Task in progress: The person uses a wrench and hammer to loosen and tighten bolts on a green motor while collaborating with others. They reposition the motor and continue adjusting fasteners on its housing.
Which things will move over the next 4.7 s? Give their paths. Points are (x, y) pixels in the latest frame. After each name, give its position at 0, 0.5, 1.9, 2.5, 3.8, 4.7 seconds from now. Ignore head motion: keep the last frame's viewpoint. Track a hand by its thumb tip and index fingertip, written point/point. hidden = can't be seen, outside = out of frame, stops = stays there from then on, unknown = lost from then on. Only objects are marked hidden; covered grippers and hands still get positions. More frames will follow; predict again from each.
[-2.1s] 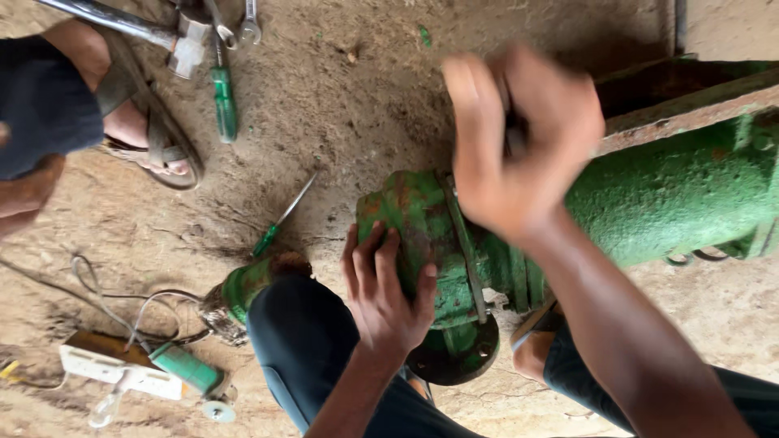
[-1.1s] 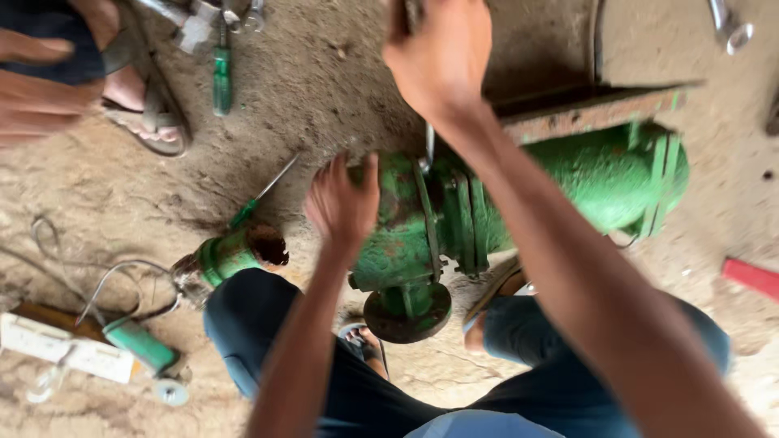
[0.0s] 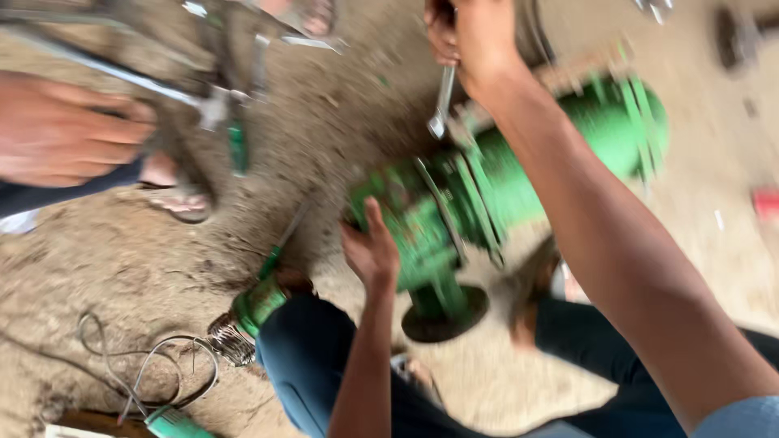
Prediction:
silver ring wrench: (446, 88) (504, 197) (488, 233) (466, 171) hidden (454, 165)
green pump motor: (493, 189) (497, 176) (502, 184) (490, 210) (496, 195) (507, 167)
left hand: (373, 200)/(350, 211) (367, 207)/(350, 213) (370, 204)/(350, 214) (376, 213)/(363, 222) (375, 208)/(357, 211) (361, 211)/(318, 223)
right hand: outside/(446, 16) (642, 167)/(570, 203) (566, 252)/(552, 277) (527, 100)/(516, 121) unknown

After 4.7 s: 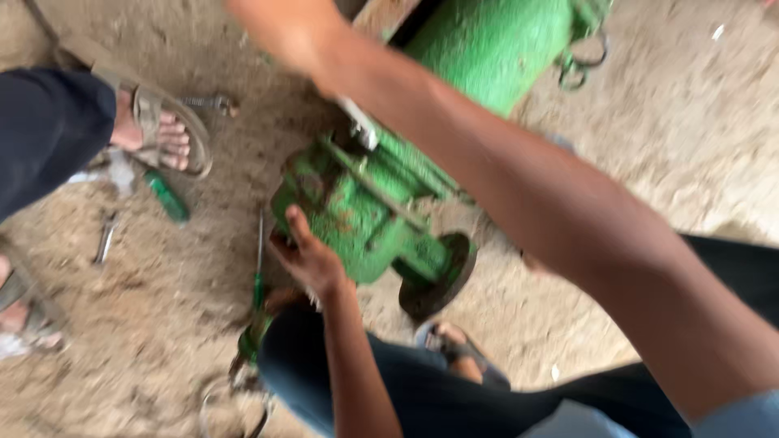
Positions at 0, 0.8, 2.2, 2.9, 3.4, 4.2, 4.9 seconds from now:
silver ring wrench: (352, 112) (454, 213) (427, 224) (389, 202) (439, 157) (487, 254) (468, 241)
green pump motor: (432, 79) (421, 127) (437, 103) (412, 108) (432, 93) (395, 156) (386, 175)
left hand: (290, 206)/(267, 231) (288, 212)/(265, 237) (295, 195)/(284, 210) (300, 192)/(291, 204) (284, 208)/(269, 224) (275, 221)/(265, 226) (279, 226)/(262, 236)
right hand: (221, 4)/(229, 26) (564, 207)/(547, 248) (481, 178)/(470, 207) (358, 74)/(383, 131) (393, 124)/(403, 154) (529, 286)/(526, 283) (494, 269)/(499, 266)

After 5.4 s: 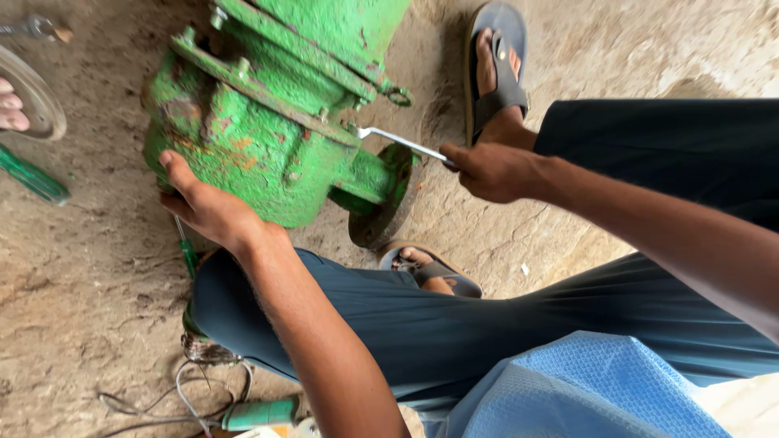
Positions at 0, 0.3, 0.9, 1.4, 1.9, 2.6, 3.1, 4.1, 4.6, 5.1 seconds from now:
silver ring wrench: (414, 146) (421, 148) (443, 146) (444, 136) (445, 127) (424, 143) (401, 141) (407, 147) (409, 162) (431, 186)
green pump motor: (304, 55) (314, 39) (327, 12) outside outside (309, 2) (304, 14) (306, 10) (319, 31) (347, 41)
left hand: (162, 159)/(161, 191) (174, 139)/(166, 173) (194, 137)/(202, 154) (167, 113)/(156, 131) (180, 119)/(178, 145) (150, 152)/(152, 188) (154, 158)/(155, 197) (158, 153)/(154, 196) (91, 109)/(136, 131) (185, 165)/(210, 201)
right hand: (464, 175)/(456, 169) (469, 192)/(460, 176) (488, 193)/(482, 178) (480, 155)/(480, 146) (457, 157)/(462, 146) (449, 173)/(456, 167) (439, 164)/(440, 158) (335, 186)/(328, 173) (254, 205)/(208, 189) (471, 219)/(467, 207)

